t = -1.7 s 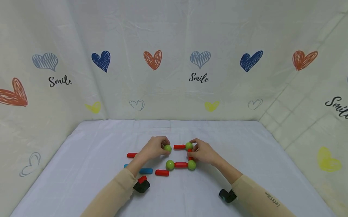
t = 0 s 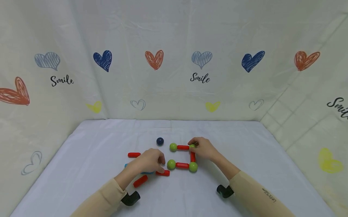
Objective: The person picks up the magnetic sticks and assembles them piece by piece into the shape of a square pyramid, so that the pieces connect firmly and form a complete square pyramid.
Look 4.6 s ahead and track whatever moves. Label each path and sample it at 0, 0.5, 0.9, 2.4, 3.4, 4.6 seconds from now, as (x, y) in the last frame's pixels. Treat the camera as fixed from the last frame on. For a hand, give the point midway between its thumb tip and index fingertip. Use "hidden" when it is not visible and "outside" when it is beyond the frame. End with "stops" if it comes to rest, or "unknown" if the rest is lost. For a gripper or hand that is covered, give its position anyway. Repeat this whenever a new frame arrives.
green magnetic ball: (173, 147) (178, 145) (182, 143) (186, 145) stops
red magnetic stick: (163, 173) (164, 174) (164, 174) (175, 148) (178, 145) (179, 148)
left hand: (169, 169) (170, 175) (171, 176) (181, 151) (185, 147) (185, 147)
right hand: (194, 147) (199, 150) (201, 153) (195, 149) (193, 151) (192, 150)

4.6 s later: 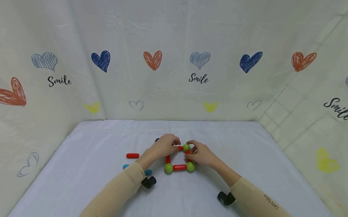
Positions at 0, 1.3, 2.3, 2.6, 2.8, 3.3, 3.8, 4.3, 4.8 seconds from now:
red magnetic stick: (133, 156) (133, 156) (135, 154) (141, 149) (146, 147) (154, 144) (161, 142) (166, 141) (167, 141)
left hand: (184, 147) (147, 151) (142, 156) (147, 151) (152, 148) (160, 145) (167, 143) (172, 142) (173, 142)

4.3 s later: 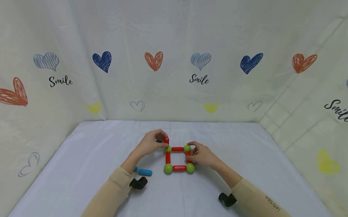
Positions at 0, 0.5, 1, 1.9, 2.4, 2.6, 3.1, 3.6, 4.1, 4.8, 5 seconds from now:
green magnetic ball: (187, 149) (187, 149) (187, 148) (192, 151) (195, 154) (195, 155) (196, 158) (197, 163) (198, 164) (196, 169) (195, 170)
red magnetic stick: (177, 149) (178, 149) (178, 149) (182, 148) (186, 149) (186, 149) (187, 151) (190, 156) (191, 157) (191, 160) (191, 161)
red magnetic stick: (167, 142) (167, 141) (168, 142) (173, 140) (179, 138) (179, 138) (181, 139) (184, 141) (185, 142) (189, 143) (189, 144)
blue magnetic stick: (145, 172) (145, 172) (145, 172) (145, 172) (145, 172) (146, 172) (150, 167) (152, 164) (153, 162) (158, 151) (160, 148)
left hand: (172, 143) (173, 142) (169, 143) (156, 165) (151, 170) (151, 171) (154, 167) (158, 166) (159, 162) (164, 152) (165, 149)
right hand: (191, 152) (191, 152) (192, 152) (195, 150) (198, 154) (197, 152) (195, 151) (192, 149) (192, 149) (193, 152) (193, 152)

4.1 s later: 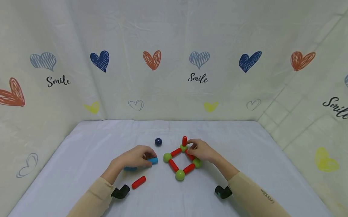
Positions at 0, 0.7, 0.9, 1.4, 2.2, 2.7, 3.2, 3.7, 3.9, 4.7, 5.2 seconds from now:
green magnetic ball: (197, 163) (195, 168) (194, 169) (192, 171) (191, 171) (191, 171) (182, 175) (182, 175) (180, 174) (174, 171) (174, 171)
red magnetic stick: (190, 156) (191, 159) (191, 160) (190, 161) (189, 161) (189, 161) (187, 164) (187, 164) (186, 164) (183, 165) (183, 166)
red magnetic stick: (184, 141) (188, 142) (188, 143) (189, 144) (189, 144) (190, 145) (193, 150) (193, 150) (194, 151) (194, 154) (194, 154)
blue magnetic stick: (153, 161) (157, 150) (159, 147) (163, 144) (168, 144) (168, 144) (174, 141) (174, 140) (176, 140) (181, 139) (181, 138)
left hand: (159, 162) (163, 152) (164, 149) (168, 145) (173, 145) (172, 144) (166, 147) (158, 162) (154, 169) (148, 181) (148, 183)
right hand: (191, 148) (193, 151) (193, 151) (192, 153) (192, 153) (192, 151) (195, 156) (195, 157) (195, 157) (195, 149) (189, 148)

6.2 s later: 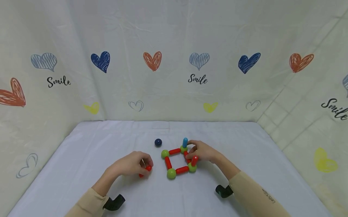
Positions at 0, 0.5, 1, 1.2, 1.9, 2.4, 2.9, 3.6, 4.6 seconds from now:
green magnetic ball: (171, 174) (170, 174) (170, 173) (170, 173) (168, 172) (169, 172) (166, 171) (165, 169) (163, 162)
red magnetic stick: (182, 170) (181, 171) (181, 171) (181, 172) (180, 171) (180, 171) (178, 171) (176, 171) (172, 167)
red magnetic stick: (194, 161) (194, 163) (194, 164) (194, 164) (193, 165) (193, 165) (191, 167) (190, 168) (183, 169)
red magnetic stick: (146, 171) (152, 161) (158, 151) (161, 148) (166, 145) (167, 145) (169, 144) (170, 143) (175, 140)
blue magnetic stick: (185, 143) (186, 143) (187, 144) (187, 144) (187, 144) (188, 145) (190, 146) (191, 147) (194, 151)
left hand: (155, 171) (160, 160) (165, 150) (167, 147) (173, 144) (172, 144) (164, 147) (147, 165) (139, 171)
right hand: (191, 151) (191, 153) (192, 154) (192, 154) (192, 154) (192, 150) (193, 152) (193, 154) (196, 158)

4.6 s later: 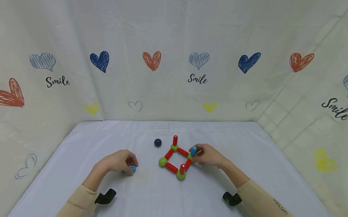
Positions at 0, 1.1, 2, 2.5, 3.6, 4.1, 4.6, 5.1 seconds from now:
green magnetic ball: (163, 162) (163, 157) (163, 157) (163, 156) (164, 153) stops
red magnetic stick: (171, 168) (169, 165) (168, 165) (168, 164) (166, 161) (165, 160) stops
red magnetic stick: (182, 169) (177, 169) (177, 169) (174, 169) (169, 168) (167, 167) stops
red magnetic stick: (175, 140) (180, 140) (180, 140) (182, 141) (185, 143) stops
blue magnetic stick: (194, 151) (195, 156) (195, 156) (194, 158) (192, 162) (191, 164) stops
blue magnetic stick: (132, 169) (137, 162) (144, 159) (149, 154) (157, 145) (162, 143) stops
left hand: (139, 172) (144, 164) (151, 160) (155, 156) (164, 147) (168, 144) stops
right hand: (195, 158) (195, 150) (187, 149) (188, 150) (189, 152) stops

